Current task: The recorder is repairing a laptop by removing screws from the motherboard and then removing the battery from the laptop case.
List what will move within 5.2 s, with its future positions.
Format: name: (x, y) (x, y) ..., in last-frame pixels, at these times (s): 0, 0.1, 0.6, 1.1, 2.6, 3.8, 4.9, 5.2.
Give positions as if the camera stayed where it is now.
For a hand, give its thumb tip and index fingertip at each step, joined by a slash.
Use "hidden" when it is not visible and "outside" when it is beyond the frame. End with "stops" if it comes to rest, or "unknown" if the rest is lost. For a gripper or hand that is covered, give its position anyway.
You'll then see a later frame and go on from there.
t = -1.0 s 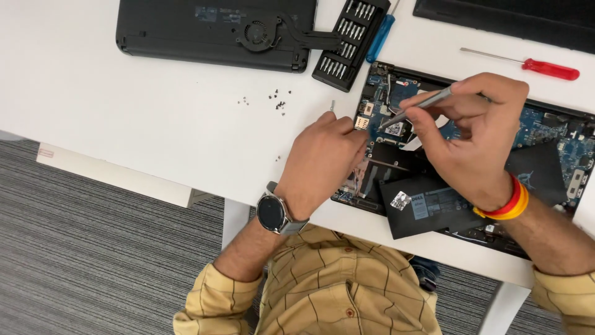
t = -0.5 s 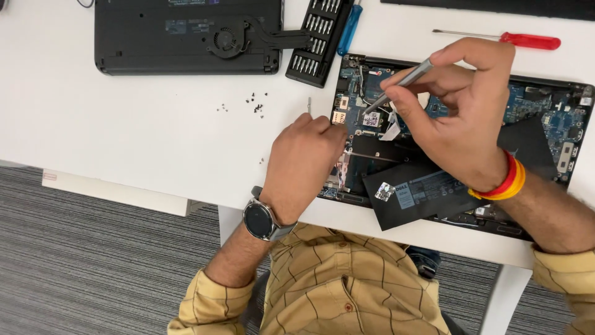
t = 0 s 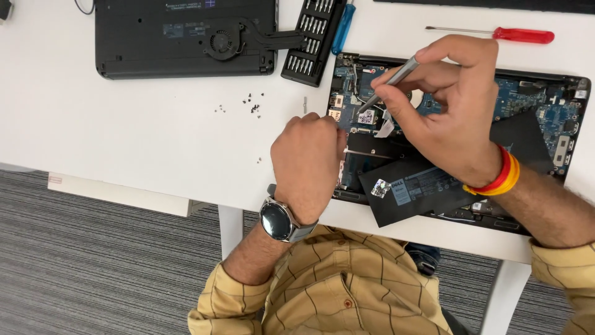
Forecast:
gray metal precision screwdriver: (390, 83) (392, 82) (390, 89) (353, 119) hidden hidden hidden hidden
left hand: (343, 134)/(328, 144) (343, 133)/(330, 143) (329, 133)/(323, 138) (321, 144)/(321, 134) (319, 131)/(325, 113) (329, 134)/(330, 115) (332, 132)/(328, 110) (329, 136)/(331, 115)
right hand: (385, 85)/(431, 58) (385, 86)/(431, 58) (386, 93)/(430, 59) (349, 126)/(364, 109) (316, 135)/(322, 124) (318, 131)/(329, 123) (321, 132)/(326, 114) (321, 133)/(326, 120)

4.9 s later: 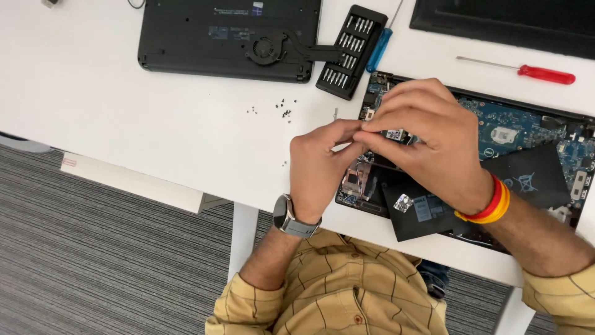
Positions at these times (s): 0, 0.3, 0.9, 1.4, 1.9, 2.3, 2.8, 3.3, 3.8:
gray metal precision screwdriver: hidden hidden hidden hidden (358, 130) (369, 132) (372, 146) (352, 147) (352, 148)
left hand: (366, 142)/(366, 121) (364, 145)/(369, 126) (369, 138)/(364, 123) (366, 142)/(361, 123) (369, 144)/(360, 121) (367, 144)/(361, 128) (345, 155)/(349, 148) stops
right hand: (359, 140)/(368, 124) (360, 141)/(368, 129) (365, 142)/(359, 125) (363, 144)/(358, 127) (358, 142)/(360, 128) (355, 144)/(359, 120) (374, 150)/(379, 135) (375, 150)/(373, 142) (377, 149)/(372, 139)

